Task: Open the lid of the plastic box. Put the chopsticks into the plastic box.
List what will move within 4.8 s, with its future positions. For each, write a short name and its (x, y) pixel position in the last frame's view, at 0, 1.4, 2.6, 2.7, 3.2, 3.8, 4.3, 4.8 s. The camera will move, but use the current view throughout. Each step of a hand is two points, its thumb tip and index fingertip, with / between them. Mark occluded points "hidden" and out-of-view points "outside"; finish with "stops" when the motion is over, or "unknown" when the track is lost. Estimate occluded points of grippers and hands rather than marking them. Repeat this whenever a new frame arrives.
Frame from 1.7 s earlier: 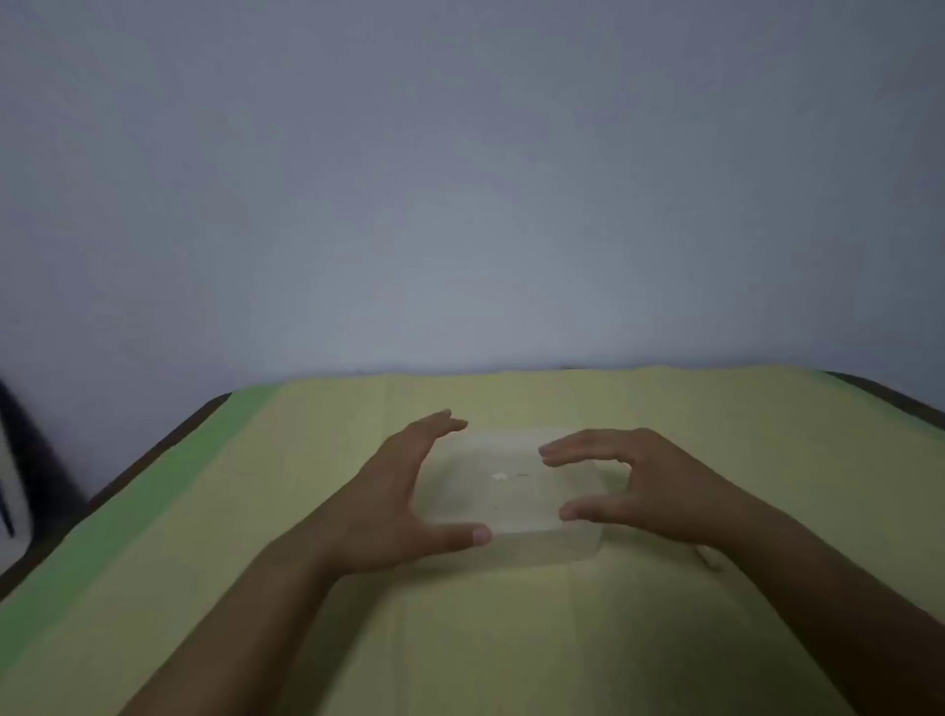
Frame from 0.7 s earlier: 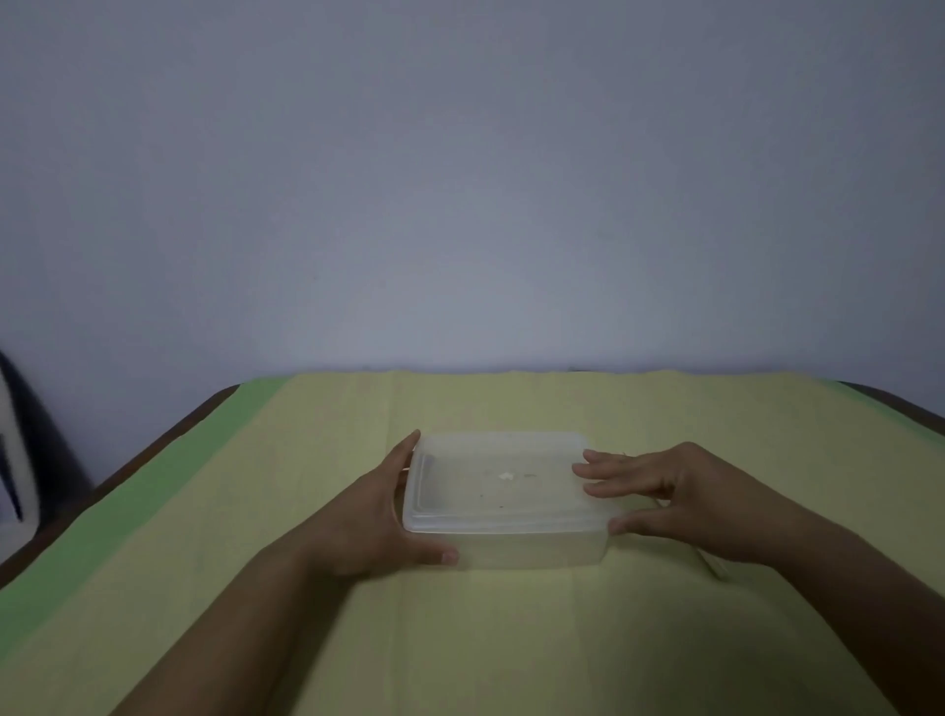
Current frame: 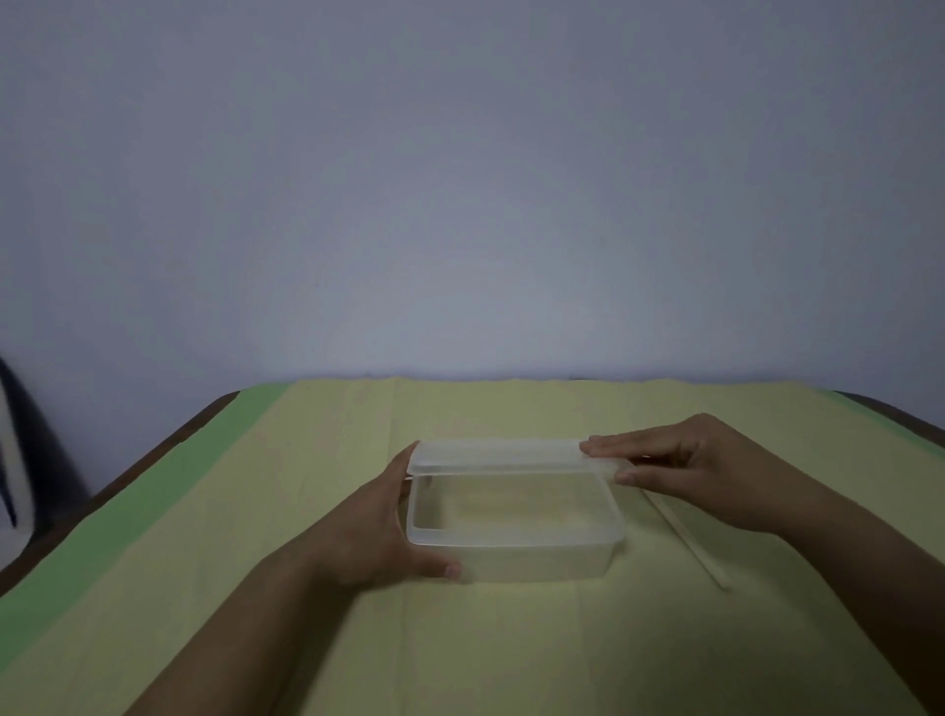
translucent plastic lid: (517, 456) (503, 425) (501, 444) stops
right hand: (621, 480)/(590, 452) (584, 396)/(570, 405) (563, 426)/(557, 423) (564, 426)/(556, 422) (568, 418)/(568, 419) (622, 477)/(641, 472) (666, 520)/(670, 510) (669, 526)/(681, 521)

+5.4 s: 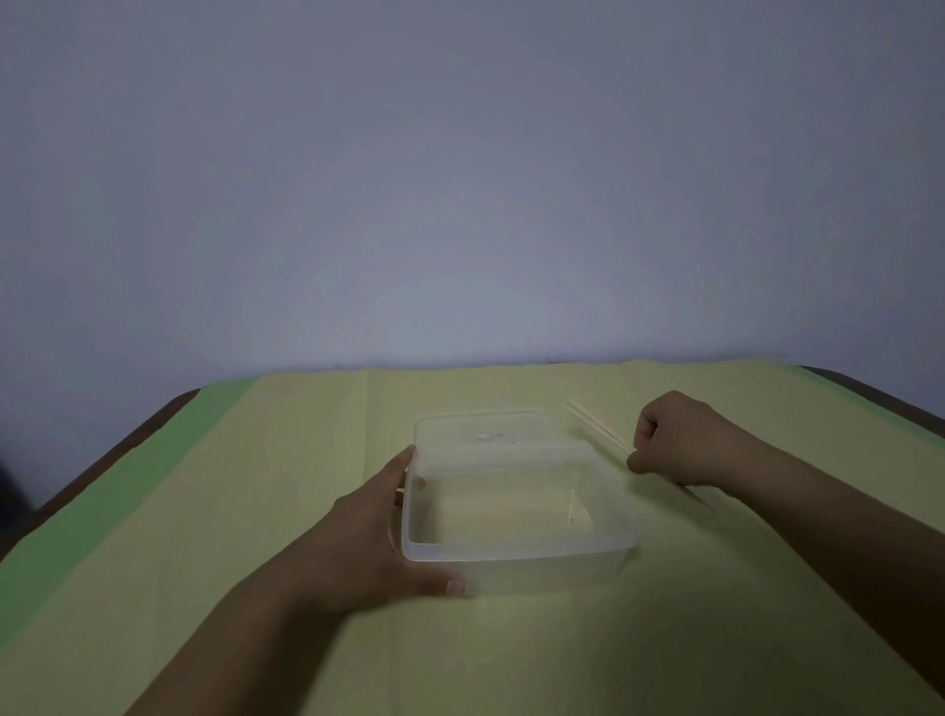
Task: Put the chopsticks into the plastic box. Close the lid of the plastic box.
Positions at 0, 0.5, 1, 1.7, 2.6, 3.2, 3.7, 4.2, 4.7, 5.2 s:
translucent plastic lid: (486, 437) (486, 437) (486, 437) (486, 437) (486, 437) (486, 437) (486, 437) (488, 432) (490, 426) (494, 408)
pair of wooden chopsticks: (638, 458) (576, 460) (535, 486) (522, 513) (507, 527) stops
left hand: (471, 597)/(451, 439) (473, 598)/(455, 445) (475, 596)/(455, 449) (471, 593)/(452, 447) (474, 594)/(453, 449) (404, 418)/(438, 456) (392, 427)/(401, 451) (414, 425)/(410, 446) (424, 418)/(412, 440) (423, 407)/(416, 423)
right hand: (636, 464)/(646, 457) (574, 470)/(576, 457) (537, 495)/(535, 481) (529, 522)/(529, 509) (525, 528)/(522, 522) (519, 419)/(540, 432) (556, 402)/(564, 411) (554, 427)/(575, 427) (555, 419)/(573, 431) (553, 401)/(579, 421)

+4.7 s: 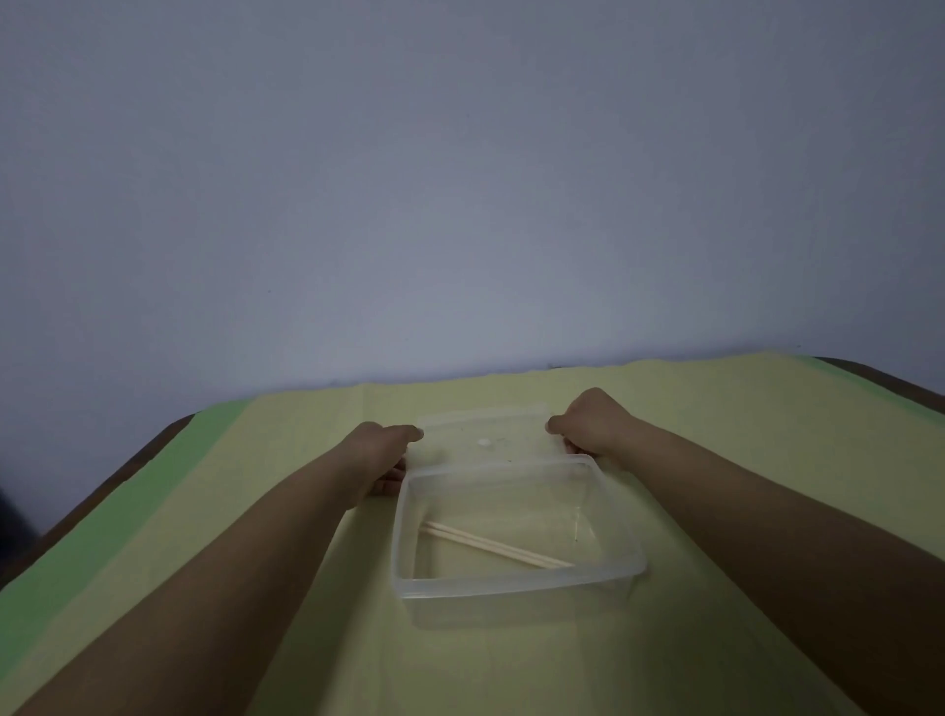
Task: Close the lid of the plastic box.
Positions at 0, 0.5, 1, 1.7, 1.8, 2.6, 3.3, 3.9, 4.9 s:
translucent plastic lid: (486, 441) (488, 423) (488, 417) (496, 422) (497, 424) (509, 468) (518, 507) (516, 519) (509, 517)
left hand: (418, 436)/(406, 459) (415, 425)/(409, 442) (416, 385)/(409, 429) (414, 399)/(393, 437) (418, 406)/(394, 442) (415, 515)/(403, 456) (419, 582)/(409, 499) (417, 604)/(405, 510) (526, 525)/(438, 445)
right hand: (554, 430)/(573, 443) (550, 412)/(578, 433) (546, 383)/(579, 424) (569, 393)/(595, 435) (574, 399)/(609, 440) (607, 491)/(586, 462) (622, 545)/(606, 493) (621, 566)/(607, 503) (533, 494)/(543, 451)

